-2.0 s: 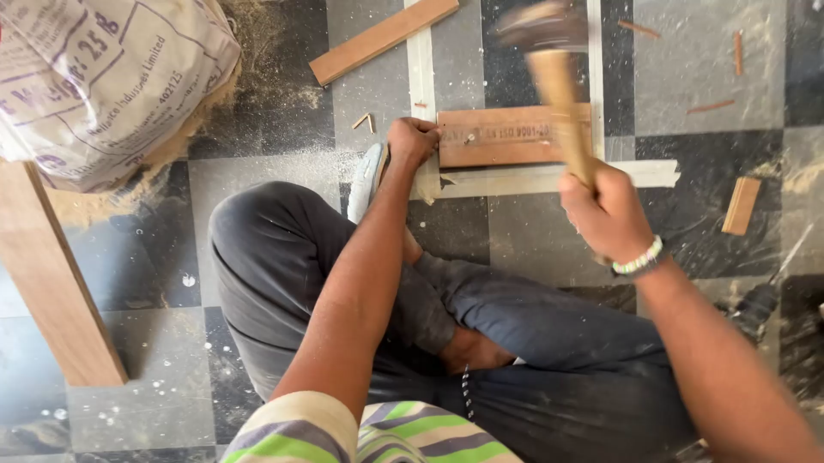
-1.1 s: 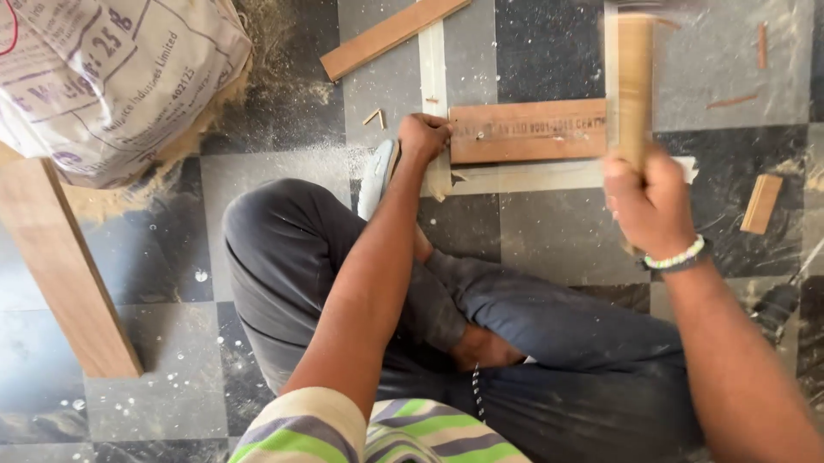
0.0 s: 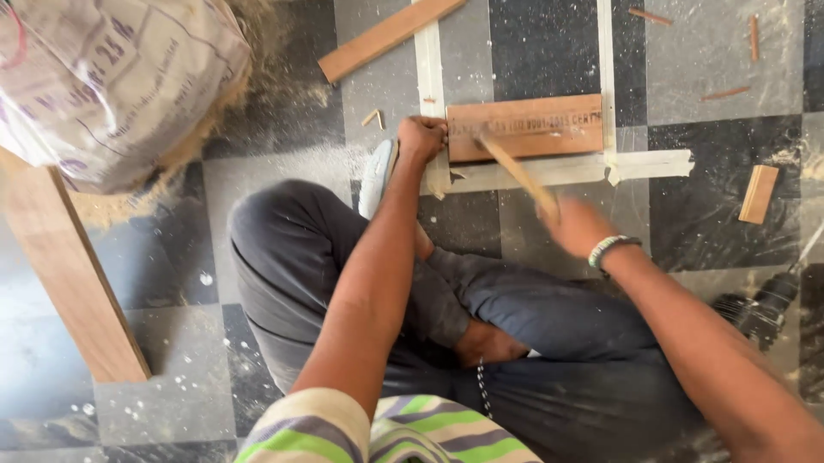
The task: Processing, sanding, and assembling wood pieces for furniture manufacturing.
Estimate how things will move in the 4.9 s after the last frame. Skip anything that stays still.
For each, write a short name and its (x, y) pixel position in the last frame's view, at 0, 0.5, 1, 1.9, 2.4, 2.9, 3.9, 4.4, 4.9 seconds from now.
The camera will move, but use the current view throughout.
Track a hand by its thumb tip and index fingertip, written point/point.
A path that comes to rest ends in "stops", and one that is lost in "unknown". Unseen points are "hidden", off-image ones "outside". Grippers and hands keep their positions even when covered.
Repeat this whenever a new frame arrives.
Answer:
wooden-handled hammer: (530, 186) (543, 198) (562, 172) (718, 143) (697, 153) (656, 170) (615, 190) (544, 181) (703, 187)
left hand: (445, 127)/(446, 127) (448, 133)/(446, 128) (444, 129)/(438, 131) (509, 172)/(518, 104) (511, 181)/(514, 102) (524, 171)/(505, 103) (452, 127)/(443, 113) (463, 117)/(461, 113) (449, 130)/(447, 125)
right hand: (547, 197)/(560, 204) (550, 218)/(566, 222) (556, 199)/(568, 210) (698, 155)/(698, 172) (683, 170)/(681, 186) (662, 190)/(674, 202) (618, 226)/(632, 228) (554, 200)/(564, 187) (686, 216)/(694, 217)

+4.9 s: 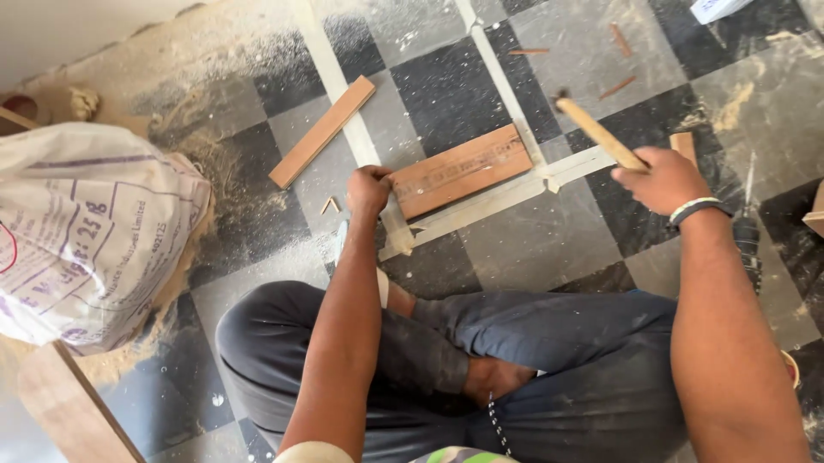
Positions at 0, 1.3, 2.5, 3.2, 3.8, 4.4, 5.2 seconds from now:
wooden-handled hammer: (614, 147) (658, 208) (634, 215) (643, 220) (625, 232) stops
narrow wooden strip: (322, 131) (333, 104) (368, 131) (368, 131) (368, 131) (586, 126) (507, 160)
left hand: (393, 180)/(392, 176) (326, 135)/(305, 140) (462, 232)/(441, 171) (458, 219)/(437, 164) (362, 160)/(317, 137) (554, 198)/(534, 195) (494, 120)/(472, 99)
right hand: (610, 175)/(621, 174) (646, 221)/(663, 205) (607, 206)/(603, 213) (634, 243)/(643, 234) (658, 211)/(689, 203) (546, 174)/(554, 172) (509, 196)/(517, 174)

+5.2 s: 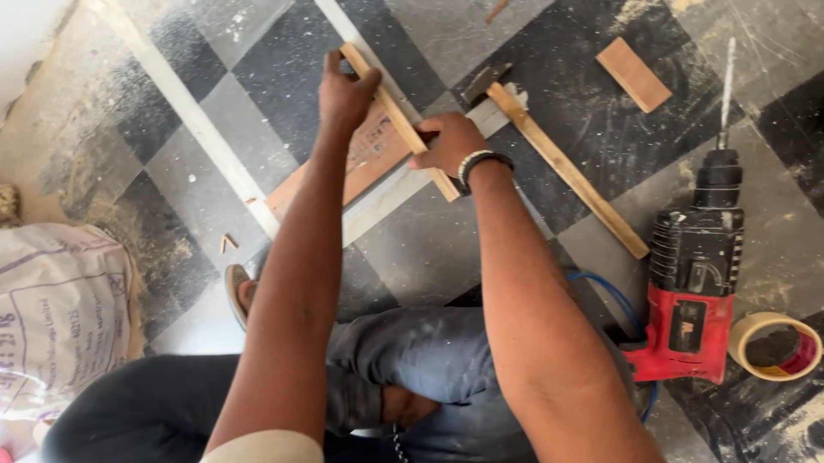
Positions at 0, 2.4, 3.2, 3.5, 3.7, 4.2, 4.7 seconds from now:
narrow wooden strip: (399, 121) hidden outside outside outside outside (666, 5)
plain wide wooden plank: hidden outside outside outside outside (224, 19) (240, 112)
left hand: (376, 71)/(345, 54) outside outside (100, 296)/(63, 269) (189, 202)/(148, 158) (237, 47)/(201, 17) (194, 102)/(203, 46)
right hand: (412, 166)/(418, 132) (82, 187)/(101, 123) outside (585, 35)/outside (607, 55)/outside (590, 86)/outside (385, 129)/(403, 75)

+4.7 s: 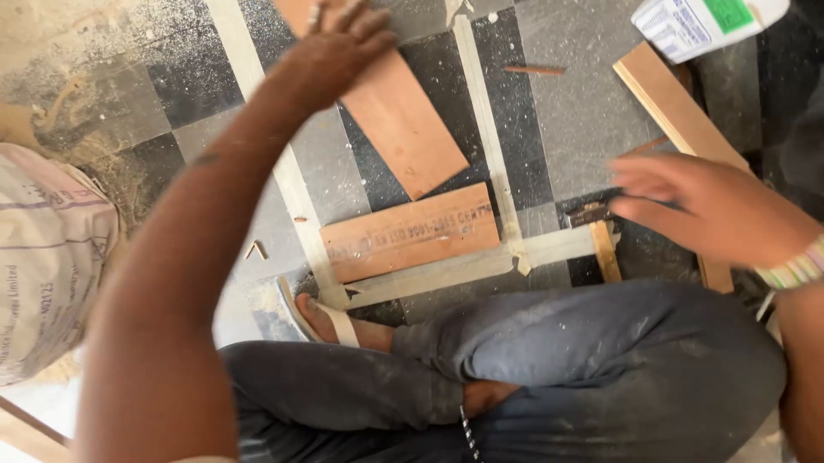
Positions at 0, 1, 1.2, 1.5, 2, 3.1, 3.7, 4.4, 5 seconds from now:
plain wide wooden plank: (380, 93) (456, 101) (461, 99) (467, 101) (475, 96) (468, 83) (462, 72) (460, 70) (463, 64)
left hand: (346, 68)/(392, 27) (474, 186)/(441, 154) (478, 186)/(445, 151) (483, 185)/(450, 148) (487, 184)/(455, 145) (480, 182)/(455, 165) (475, 172)/(445, 152) stops
right hand: (615, 207)/(621, 162) (520, 194)/(518, 190) (525, 198)/(524, 199) (546, 195)/(536, 193) (539, 205)/(536, 201) (537, 201)/(531, 193) (520, 181)/(528, 185) (519, 175)/(529, 175) (516, 173)/(529, 178)

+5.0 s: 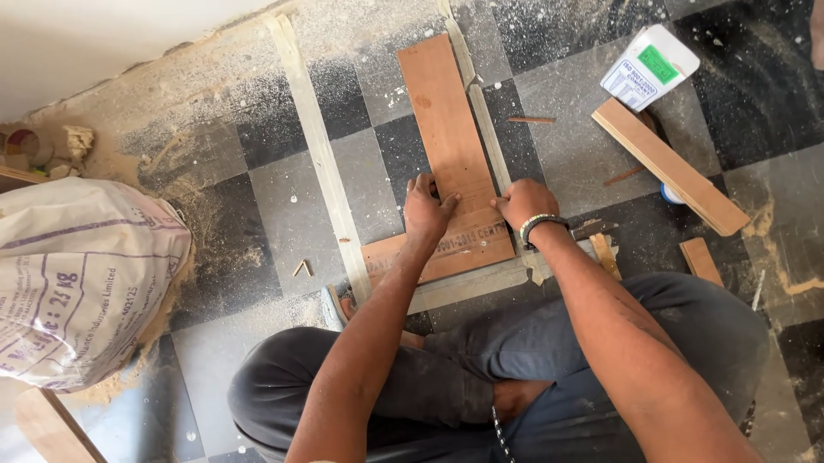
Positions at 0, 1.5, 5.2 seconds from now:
plain wide wooden plank: (447, 126) (461, 97) (571, 95)
left hand: (458, 198)/(434, 181) (468, 168)/(446, 161) (615, 48)/outside
right hand: (492, 202)/(504, 208) outside unknown

